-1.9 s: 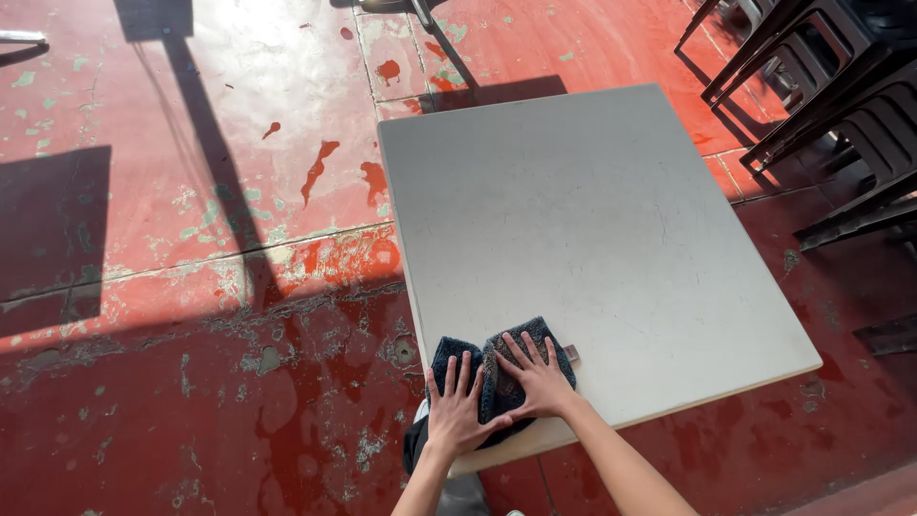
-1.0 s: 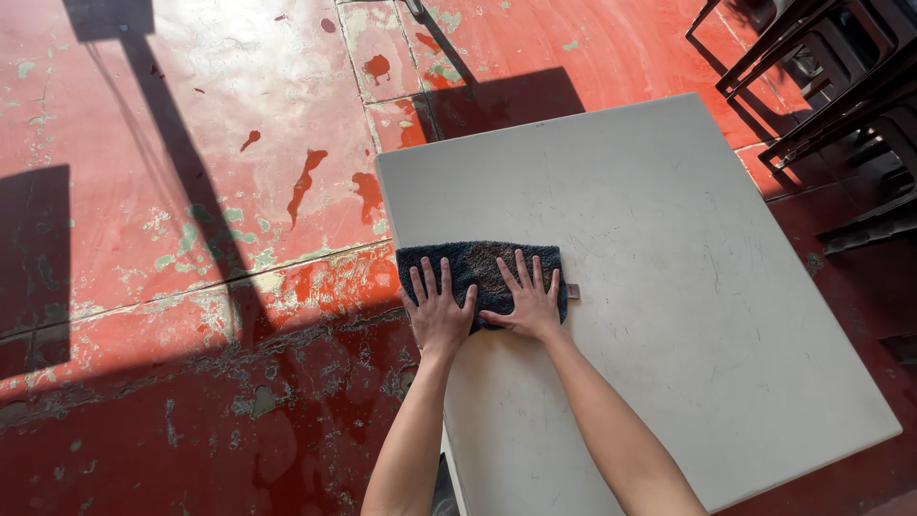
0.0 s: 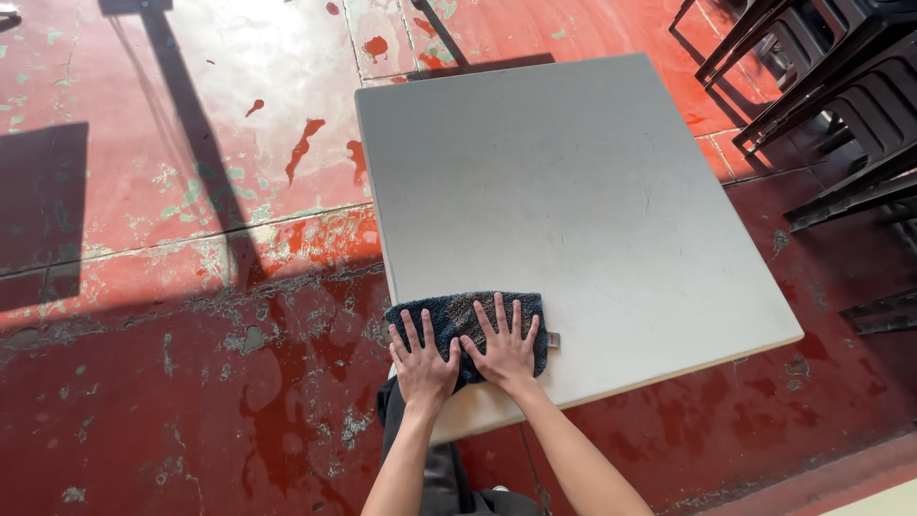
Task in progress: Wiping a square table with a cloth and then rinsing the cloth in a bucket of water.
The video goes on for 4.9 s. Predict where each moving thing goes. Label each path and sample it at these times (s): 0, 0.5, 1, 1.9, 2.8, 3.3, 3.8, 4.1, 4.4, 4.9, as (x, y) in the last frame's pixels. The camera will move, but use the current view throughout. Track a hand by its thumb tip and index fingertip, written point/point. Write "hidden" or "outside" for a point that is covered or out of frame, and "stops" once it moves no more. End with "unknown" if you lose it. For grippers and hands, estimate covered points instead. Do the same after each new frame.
dark blue fuzzy cloth: (466, 334) (427, 168) (421, 87) (444, 190) (430, 189) (409, 88) (413, 115) (432, 185) (466, 312) (457, 276)
left hand: (453, 342)/(422, 311) (418, 166)/(393, 140) (411, 67)/(393, 76) (431, 191)/(404, 170) (414, 188)/(383, 166) (395, 82)/(372, 67) (400, 118)/(375, 99) (417, 190)/(390, 167) (451, 317)/(421, 289) (441, 282)/(411, 255)
right hand: (463, 341)/(478, 300) (427, 172)/(444, 145) (421, 79)/(439, 74) (450, 196)/(457, 167) (430, 199)/(439, 169) (407, 96)/(421, 69) (413, 126)/(422, 97) (433, 198)/(441, 165) (470, 324)/(478, 286) (455, 279)/(464, 244)

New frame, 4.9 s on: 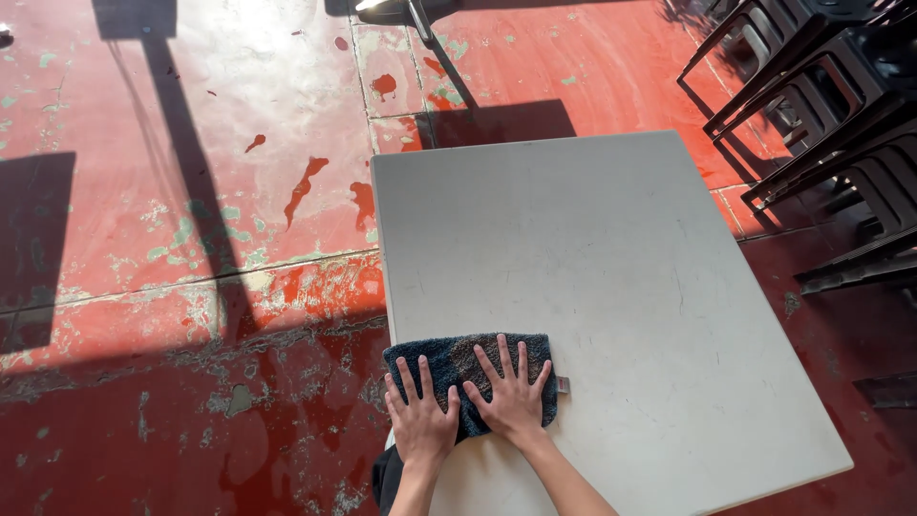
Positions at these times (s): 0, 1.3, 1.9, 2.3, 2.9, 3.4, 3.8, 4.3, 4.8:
dark blue fuzzy cloth: (470, 384) (447, 254) outside (609, 465) (547, 222) (534, 151) (551, 201) (634, 392) (653, 495)
left hand: (452, 391)/(419, 358) (434, 253)/(409, 227) outside/(579, 499) (608, 479)/(579, 433) (545, 224)/(525, 197) (532, 136)/(512, 137) (548, 207)/(528, 179) (632, 408)/(608, 375) outside/(640, 497)
right hand: (467, 386)/(479, 346) (449, 255)/(461, 225) outside/(623, 483) (607, 462)/(617, 420) (547, 218)/(553, 190) (538, 138)/(545, 135) (556, 206)/(562, 182) (641, 402)/(635, 366) outside/(649, 471)

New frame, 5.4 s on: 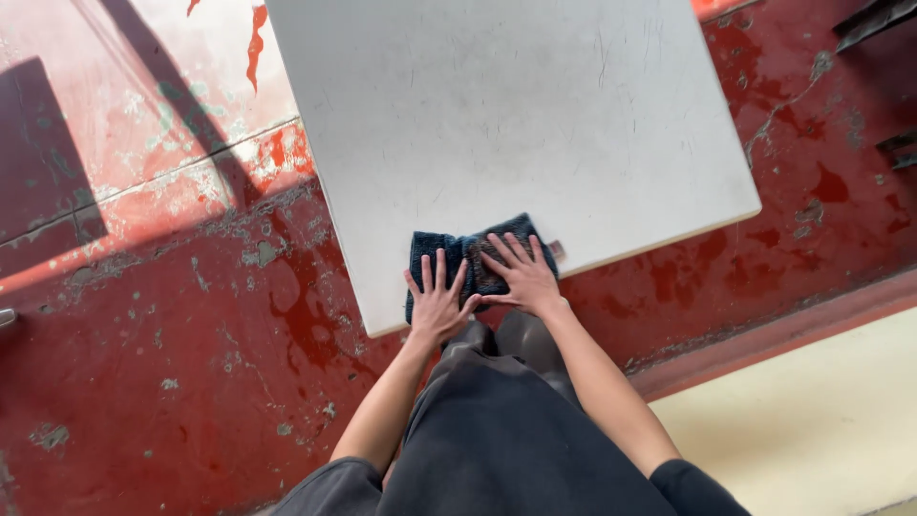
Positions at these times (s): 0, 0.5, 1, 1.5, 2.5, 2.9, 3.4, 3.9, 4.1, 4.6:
dark blue fuzzy cloth: (480, 265) (492, 153) (437, 28) outside (629, 225) (614, 186) outside outside outside (593, 55)
left hand: (477, 298)/(462, 261) (482, 156)/(456, 129) (428, 29)/(408, 0) outside (626, 242)/(606, 215) (608, 191)/(592, 159) outside outside outside (589, 57)/(569, 30)
right hand: (481, 302)/(479, 251) (499, 164)/(501, 118) (440, 29)/outside outside (646, 244)/(637, 214) (616, 207)/(614, 156) outside outside outside (602, 61)/(602, 28)

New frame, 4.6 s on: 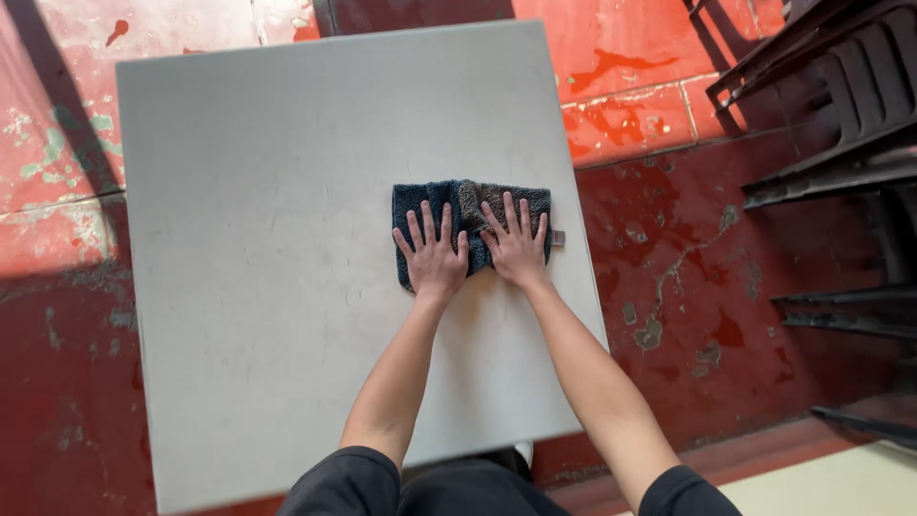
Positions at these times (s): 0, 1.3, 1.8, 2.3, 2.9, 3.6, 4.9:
dark blue fuzzy cloth: (471, 229) (549, 349) (559, 333) (588, 398) (553, 269) (593, 351) (501, 65)
left hand: (464, 233)/(446, 202) (571, 362)/(550, 322) (583, 348)/(550, 322) (624, 423)/(585, 406) (575, 271)/(530, 256) (628, 367)/(588, 366) (535, 64)/(490, 45)
right hand: (484, 233)/(486, 201) (574, 348)/(578, 314) (584, 336)/(573, 302) (612, 403)/(592, 378) (565, 256)/(542, 230) (622, 348)/(588, 351) (509, 42)/(488, 19)

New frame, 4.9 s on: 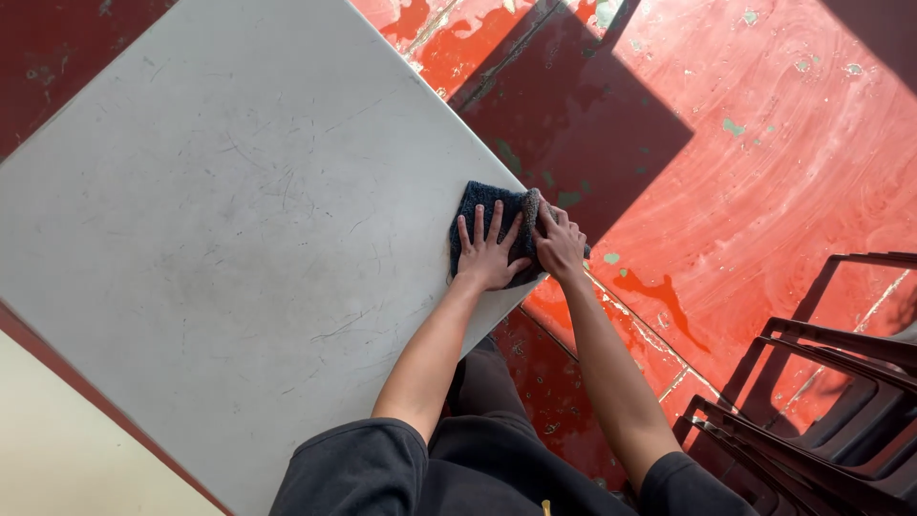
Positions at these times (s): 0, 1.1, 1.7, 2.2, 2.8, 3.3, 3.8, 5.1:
dark blue fuzzy cloth: (509, 234) (303, 491) (188, 400) (208, 412) (260, 443) (263, 439) (250, 448) (188, 382)
left hand: (527, 262)/(518, 213) (296, 509)/(253, 505) (160, 425)/(120, 436) (177, 437)/(148, 448) (236, 472)/(211, 483) (241, 467)/(216, 473) (229, 457)/(170, 469) (187, 392)/(145, 380)
right hand: (530, 228)/(540, 195) (318, 498)/(292, 478) (189, 411)/(158, 382) (202, 423)/(170, 398) (269, 463)/(246, 432) (271, 462)/(249, 430) (264, 454)/(241, 425) (211, 387)/(184, 354)

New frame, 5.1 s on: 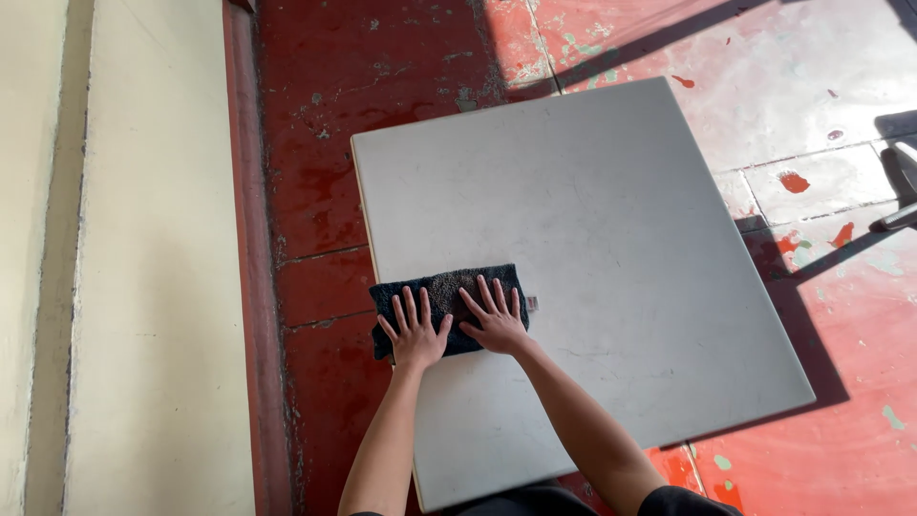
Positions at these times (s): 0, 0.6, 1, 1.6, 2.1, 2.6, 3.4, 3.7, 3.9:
dark blue fuzzy cloth: (450, 310) (488, 430) (490, 398) (489, 256) (485, 221) (504, 352) (537, 380) (561, 275) (571, 238)
left hand: (448, 316)/(421, 287) (493, 442)/(467, 400) (498, 412)/(467, 365) (497, 262)/(471, 229) (491, 229)/(468, 199) (509, 365)/(482, 328) (550, 398)/(519, 352) (570, 294)/(551, 251) (579, 256)/(563, 215)
right hand: (461, 325)/(462, 288) (500, 435)/(508, 398) (499, 401)/(509, 364) (498, 253)/(505, 222) (494, 221)/(497, 194) (517, 358)/(521, 325) (550, 381)/(561, 347) (575, 279)/(590, 254) (585, 241)/(598, 218)

